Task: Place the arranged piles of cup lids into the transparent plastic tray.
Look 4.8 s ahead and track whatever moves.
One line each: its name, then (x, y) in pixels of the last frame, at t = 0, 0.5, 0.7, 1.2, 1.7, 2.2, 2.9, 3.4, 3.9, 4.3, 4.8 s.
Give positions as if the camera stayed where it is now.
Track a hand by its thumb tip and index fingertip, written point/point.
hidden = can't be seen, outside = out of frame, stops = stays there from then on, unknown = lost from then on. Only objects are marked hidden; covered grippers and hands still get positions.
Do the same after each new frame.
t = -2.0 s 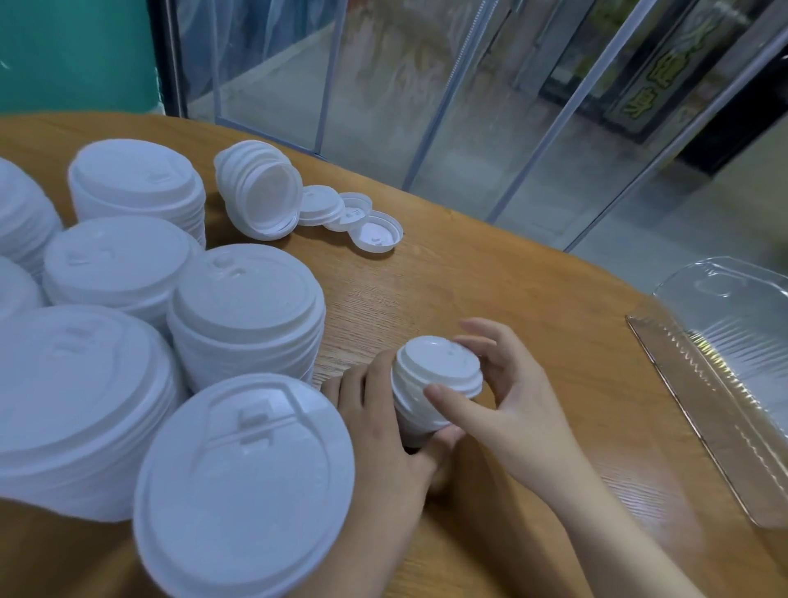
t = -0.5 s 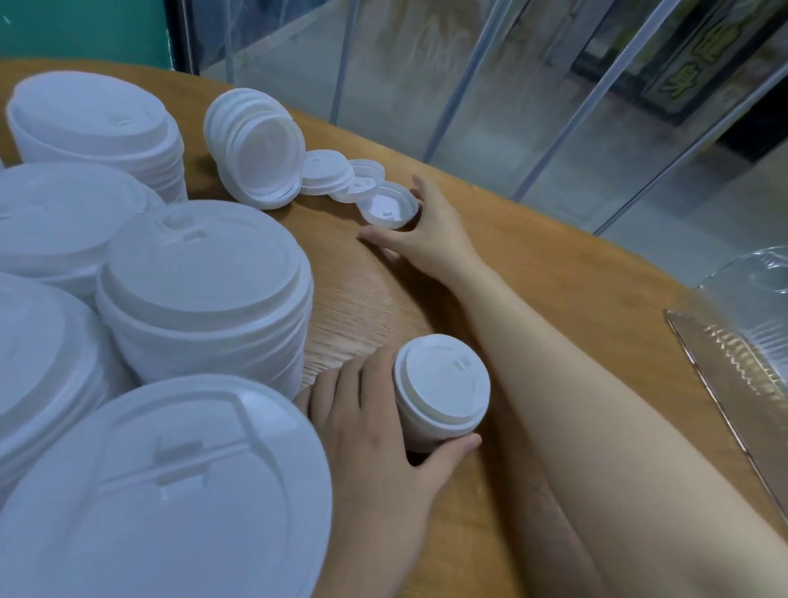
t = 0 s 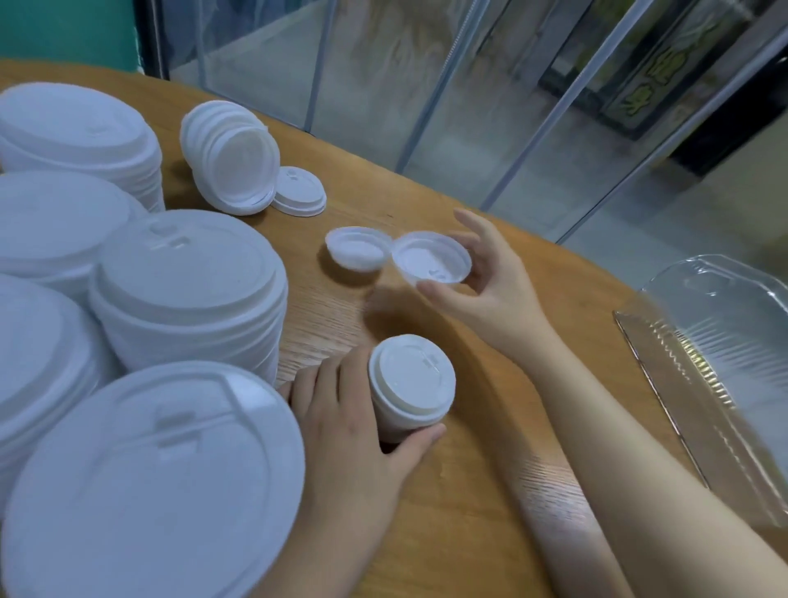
tall stack of white cup lids: (410, 387) (409, 388) (406, 386) (405, 391) (409, 386) (410, 386) (407, 391) (409, 380) (410, 381) (411, 383) (397, 373)
white cup lid: (431, 258) (464, 360) (421, 357) (413, 370) hidden hidden hidden hidden hidden hidden hidden
white cup lid: (358, 248) (369, 258) (369, 258) (369, 258) (369, 258) (374, 249) (423, 346) (414, 367) (414, 370) (413, 367) hidden
left hand: (445, 429)/(374, 364) (444, 433)/(378, 367) (442, 440)/(372, 377) (431, 436)/(377, 369) (442, 423)/(373, 365) (445, 430)/(378, 365) (435, 431)/(370, 381) (422, 440)/(374, 375) (437, 434)/(372, 369) (450, 428)/(381, 352) (437, 411)/(365, 347)
right hand: (416, 287)/(448, 219) (457, 417)/(442, 267) (415, 410)/(407, 272) (405, 420)/(401, 332) (377, 282)/(394, 238) (350, 267)/(364, 216) (405, 390)/(428, 291) (397, 416)/(412, 333) (417, 389)/(418, 335) (418, 397)/(415, 328) (334, 233)/(353, 200)

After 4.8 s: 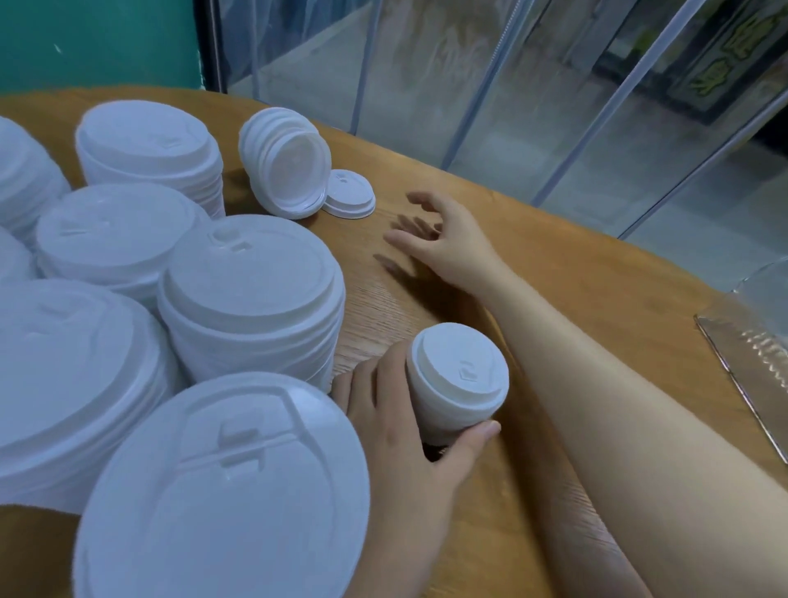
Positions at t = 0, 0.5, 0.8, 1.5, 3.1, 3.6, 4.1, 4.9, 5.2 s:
tall stack of white cup lids: (454, 382) (450, 378) (453, 376) (451, 384) hidden hidden (450, 363) (446, 373) (442, 376)
small bunch of white cup lids: (348, 194) (354, 197) (465, 216) (467, 374) hidden hidden hidden hidden hidden
bunch of nested white cup lids: (289, 164) (289, 164) (289, 164) (289, 164) (264, 151) (331, 158) (431, 262) (469, 285) (466, 345)
left hand: (500, 426)/(418, 354) (501, 430)/(415, 337) (496, 423)/(415, 345) (484, 436)/(416, 347) unknown
right hand: (384, 235)/(403, 201) (345, 219)/(369, 171) (473, 234)/(482, 203) (468, 399)/(474, 317) (241, 187)/(276, 97) (320, 187)/(351, 129) (414, 286)/(432, 213) (452, 289)/(462, 254) (450, 376)/(457, 294)

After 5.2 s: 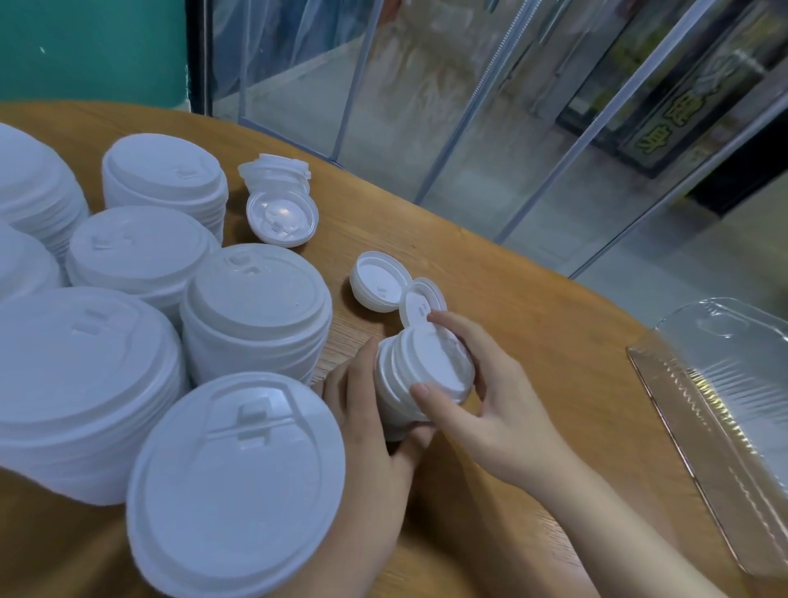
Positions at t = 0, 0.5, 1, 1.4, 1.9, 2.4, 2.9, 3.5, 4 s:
white cup lid: (422, 303) (422, 303) (422, 303) (426, 296) (424, 354) (422, 363) hidden hidden hidden
small bunch of white cup lids: (379, 281) (379, 281) (379, 281) (379, 281) (379, 281) (379, 281) (382, 281) (407, 277) (431, 336)
left hand: (430, 430)/(376, 343) (422, 435)/(380, 344) (444, 420)/(383, 339) (449, 422)/(387, 340) (438, 428)/(377, 343) (426, 437)/(383, 325) (456, 424)/(388, 331) (458, 420)/(383, 344) (463, 418)/(386, 340)
right hand: (417, 387)/(426, 319) (395, 406)/(405, 323) (419, 315)/(430, 279) (395, 321)/(416, 277) (416, 388)/(432, 323) (407, 417)/(426, 336) (365, 313)/(375, 237) (381, 286)/(395, 243) (419, 366)/(431, 301)

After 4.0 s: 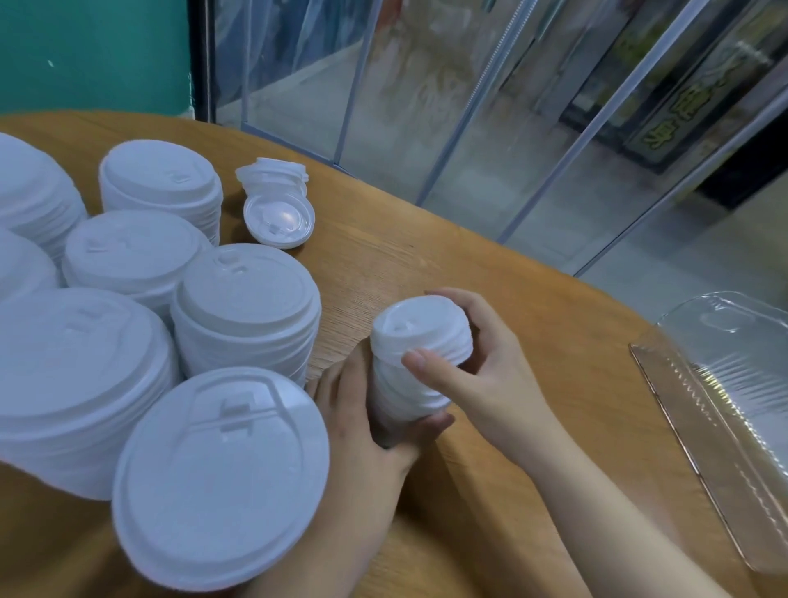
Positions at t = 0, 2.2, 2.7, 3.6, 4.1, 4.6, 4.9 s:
tall stack of white cup lids: (412, 388) hidden hidden (403, 374) (402, 372) (402, 366) hidden
white cup lid: (278, 218) hidden hidden (415, 335) (412, 344) hidden hidden

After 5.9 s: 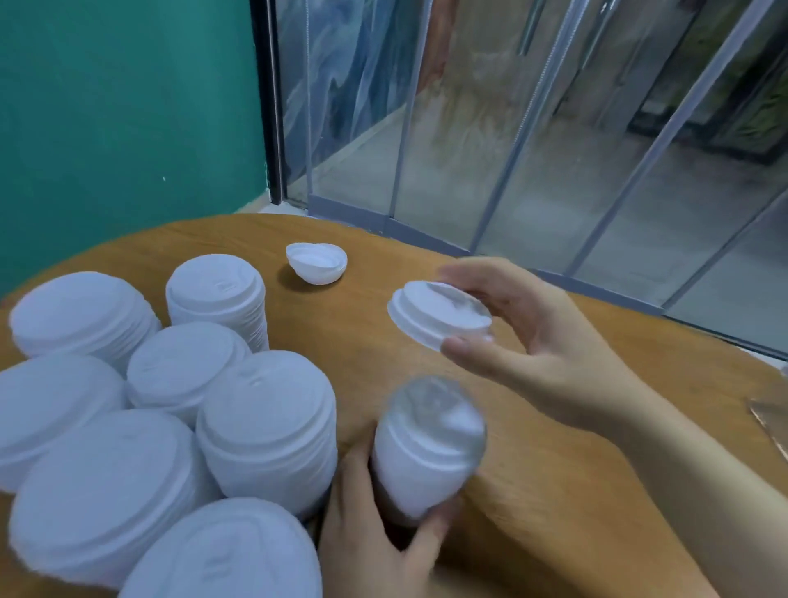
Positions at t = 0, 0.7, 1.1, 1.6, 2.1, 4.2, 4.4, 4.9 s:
tall stack of white cup lids: hidden (423, 458) (427, 445) hidden hidden hidden hidden (432, 445)
small bunch of white cup lids: (316, 263) (316, 263) (316, 263) (316, 263) hidden hidden hidden (457, 367)

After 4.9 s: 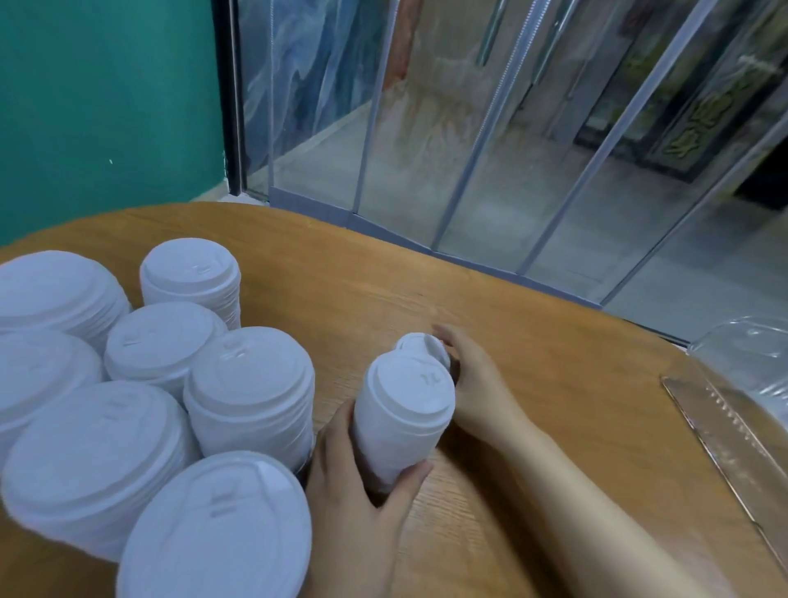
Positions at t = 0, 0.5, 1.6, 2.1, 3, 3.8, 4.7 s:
tall stack of white cup lids: (401, 417) (401, 417) (399, 411) (403, 410) (409, 410) (430, 458) (452, 509)
small bunch of white cup lids: (422, 350) (454, 325) (410, 384) hidden hidden hidden hidden
transparent plastic tray: (739, 419) (739, 419) (739, 419) (739, 419) outside (674, 475) (671, 475)
left hand: (435, 481)/(370, 402) (434, 472)/(363, 396) (421, 471)/(358, 402) (396, 453)/(351, 392) (457, 485)/(379, 420) (463, 554)/(401, 460) outside/(443, 502)
right hand: (409, 387)/(428, 328) (450, 357)/(456, 302) (392, 446)/(426, 337) (484, 433)/(458, 405) outside outside (491, 501)/(455, 496)

